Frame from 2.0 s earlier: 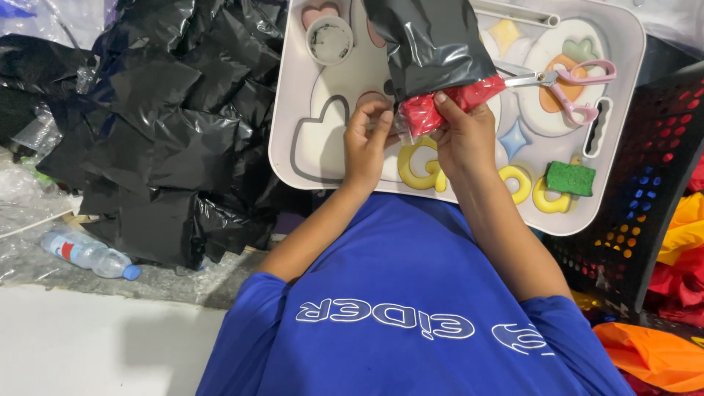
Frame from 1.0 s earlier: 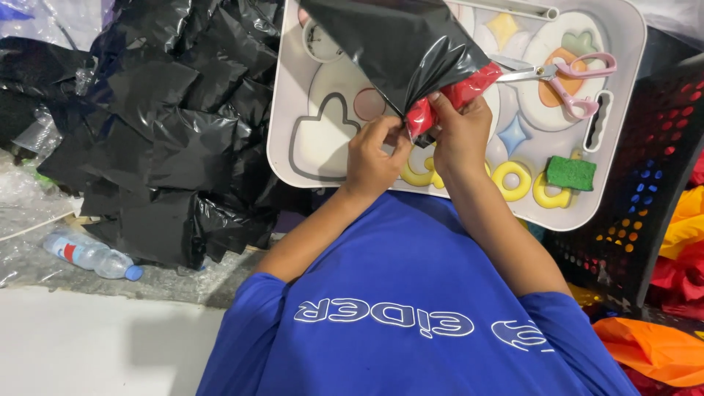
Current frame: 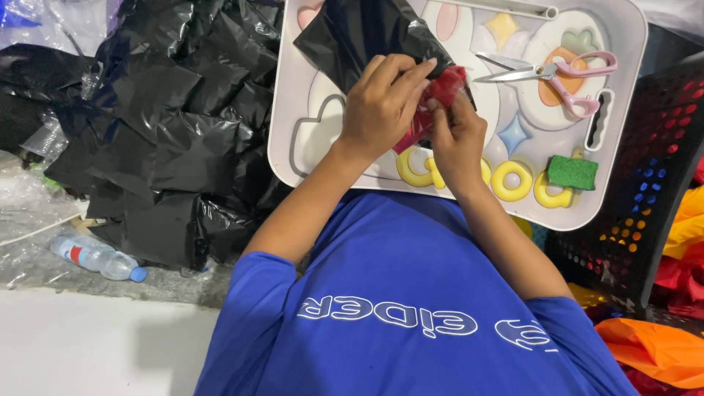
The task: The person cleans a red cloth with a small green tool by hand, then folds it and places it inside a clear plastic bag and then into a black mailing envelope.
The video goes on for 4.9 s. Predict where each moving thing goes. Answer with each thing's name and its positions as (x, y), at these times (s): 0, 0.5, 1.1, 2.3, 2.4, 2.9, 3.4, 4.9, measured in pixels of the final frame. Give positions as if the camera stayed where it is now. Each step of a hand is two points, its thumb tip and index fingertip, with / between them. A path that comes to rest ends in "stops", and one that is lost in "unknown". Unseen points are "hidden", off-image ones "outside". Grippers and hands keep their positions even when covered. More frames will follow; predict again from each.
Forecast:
black mailing envelope: (365, 40) (362, 41) (403, 29) (402, 43) (401, 41) (403, 48) (413, 53) (458, 94)
red cloth in clear plastic bag: (436, 99) (430, 104) (415, 113) hidden hidden hidden hidden hidden
left hand: (416, 79)/(429, 66) (422, 80)/(433, 68) (393, 91)/(366, 61) (404, 93)/(386, 58) (400, 92)/(382, 56) (401, 100)/(395, 80) (400, 101)/(398, 85) (360, 95)/(388, 61)
right hand: (435, 116)/(430, 100) (433, 109)/(425, 93) (453, 89)/(443, 84) (440, 87)/(441, 87) (445, 90)/(438, 89) (438, 82)/(438, 90) (460, 87)/(436, 72) (466, 100)/(459, 83)

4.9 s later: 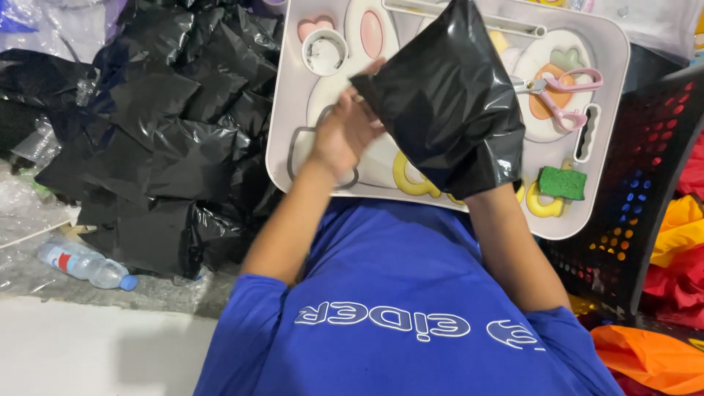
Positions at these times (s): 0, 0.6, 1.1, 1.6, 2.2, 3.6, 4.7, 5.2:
black mailing envelope: (451, 101) (418, 145) (401, 97) (413, 80) (407, 79) (405, 89) (408, 82) (407, 83)
left hand: (356, 101)/(382, 69) (384, 127)/(380, 115) (337, 89)/(326, 67) (371, 134)/(349, 113) (404, 139)/(414, 101) (406, 149)/(410, 108) (408, 147)/(404, 106) (420, 165)/(402, 106)
right hand: (459, 107)/(451, 90) (449, 103)/(447, 87) (504, 114)/(499, 98) (417, 149)/(465, 87) (415, 144)/(430, 103) (420, 127)/(419, 97) (402, 154)/(408, 111) (401, 155)/(407, 112)

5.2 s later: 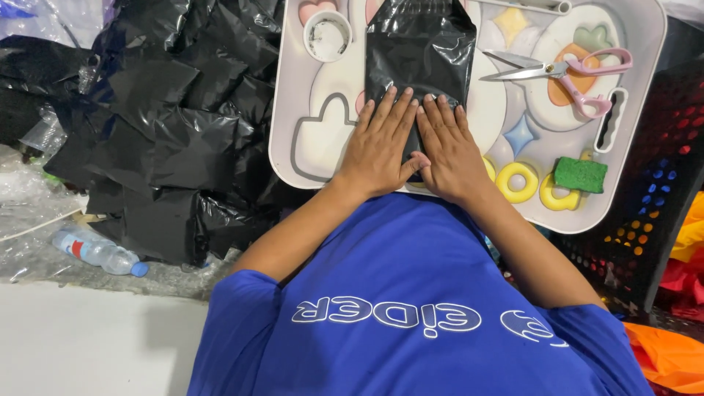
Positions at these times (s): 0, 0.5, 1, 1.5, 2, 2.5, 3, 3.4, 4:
black mailing envelope: (419, 77) (422, 94) (419, 104) (426, 90) (423, 89) stops
left hand: (431, 163)/(414, 101) (418, 167)/(414, 108) (375, 181)/(389, 128) (384, 110)/(374, 107) (388, 101)/(364, 87) (423, 88)/(423, 39) (419, 87)/(416, 41) stops
right hand: (411, 152)/(419, 107) (427, 201)/(422, 148) (460, 168)/(444, 128) (452, 120)/(462, 111) (453, 108)/(476, 92) (426, 86)/(436, 44) (425, 86)/(431, 44) stops

